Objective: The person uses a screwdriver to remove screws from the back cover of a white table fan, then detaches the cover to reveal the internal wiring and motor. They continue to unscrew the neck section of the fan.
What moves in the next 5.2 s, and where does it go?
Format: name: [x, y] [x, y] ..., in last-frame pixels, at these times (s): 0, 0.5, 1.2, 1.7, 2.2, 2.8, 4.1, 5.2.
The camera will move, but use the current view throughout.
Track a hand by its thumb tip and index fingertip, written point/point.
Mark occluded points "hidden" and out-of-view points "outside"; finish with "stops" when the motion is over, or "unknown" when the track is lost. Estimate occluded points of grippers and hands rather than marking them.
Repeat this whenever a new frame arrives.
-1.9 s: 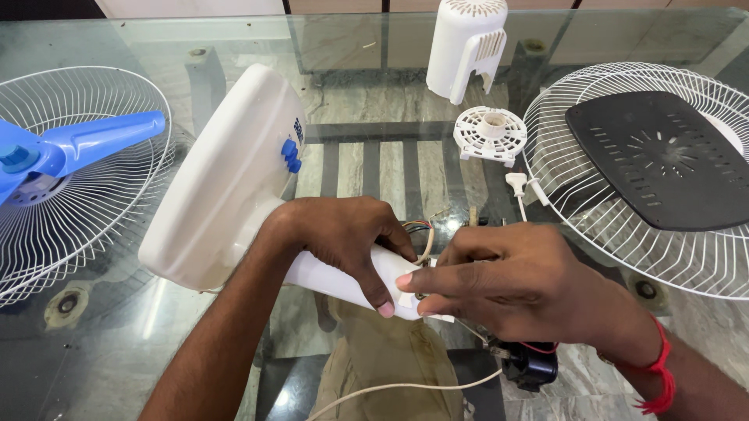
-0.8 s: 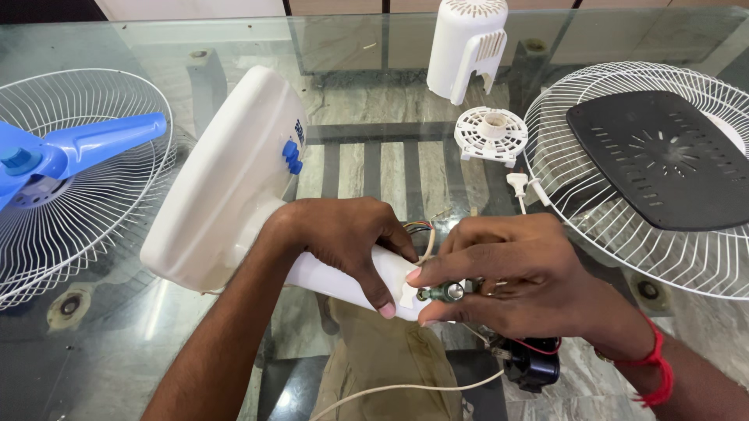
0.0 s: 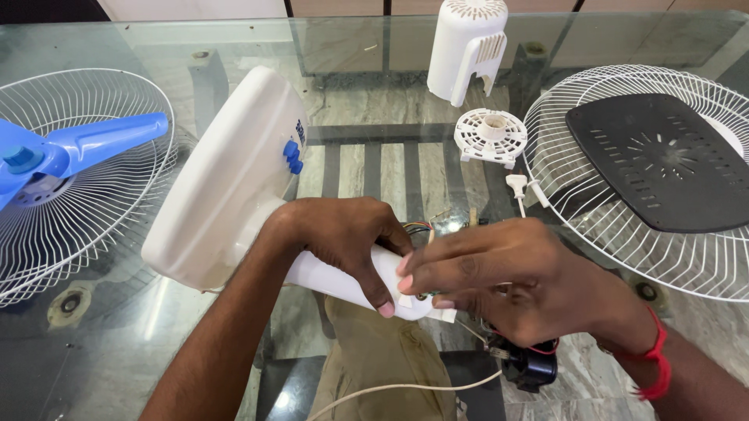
green-handled screwdriver: [431, 294] [445, 298] [464, 304] [448, 291] hidden hidden [448, 292] [451, 295]
right hand: [455, 292]/[411, 285] [428, 322]/[403, 287] [483, 309]/[425, 304] [441, 336]/[421, 279] [426, 315]/[403, 260] [483, 302]/[417, 289] [451, 307]/[425, 287] [471, 294]/[423, 278]

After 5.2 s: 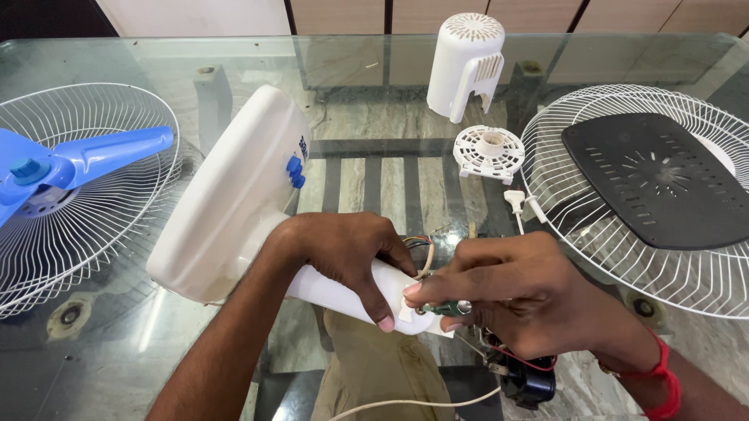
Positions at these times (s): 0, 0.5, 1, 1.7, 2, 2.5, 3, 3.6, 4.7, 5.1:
green-handled screwdriver: [446, 309] [431, 295] [434, 297] [438, 289] [422, 308] [420, 305] [425, 304] hidden [438, 307] [437, 310]
left hand: [378, 330]/[400, 291] [382, 332]/[409, 293] [381, 329]/[404, 291] [383, 331]/[411, 287] [381, 331]/[407, 287] [378, 329]/[405, 285] [376, 328]/[404, 286] [384, 326]/[402, 293] [414, 315]/[472, 250] [423, 345]/[457, 320]
right hand: [465, 308]/[419, 292] [434, 336]/[434, 274] [436, 324]/[437, 281] [442, 328]/[457, 274] [421, 340]/[420, 288] [426, 324]/[416, 292] [430, 325]/[451, 291] [410, 328]/[430, 298] [434, 326]/[440, 301] [445, 324]/[437, 295]

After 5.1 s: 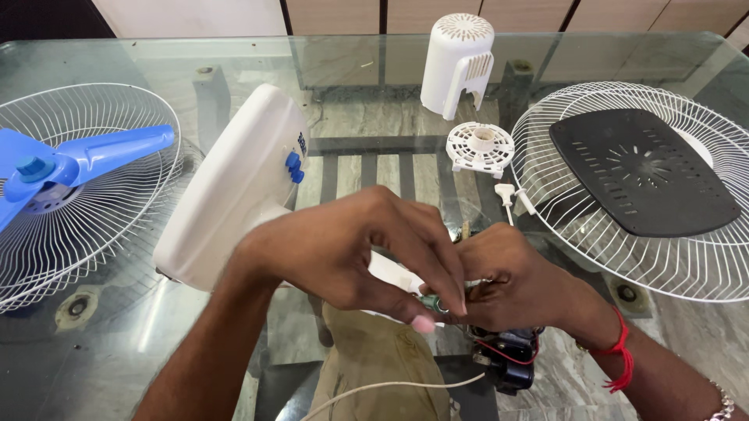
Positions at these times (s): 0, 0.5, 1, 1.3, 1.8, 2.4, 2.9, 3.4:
green-handled screwdriver: [433, 303] [460, 328] [461, 332] [455, 318] [452, 329] [450, 328] [462, 331] [442, 315]
left hand: [420, 335]/[452, 311] [446, 344]/[481, 342] [445, 345]/[476, 338] [441, 334]/[476, 321] [437, 349]/[468, 324] [432, 346]/[451, 331] [441, 329]/[455, 325] [421, 327]/[434, 304]
right hand: [441, 318]/[433, 289] [435, 325]/[413, 281] [446, 334]/[435, 290] [438, 325]/[433, 280] [440, 318]/[435, 287] [435, 323]/[426, 283] [437, 311]/[426, 286] [449, 307]/[431, 287]

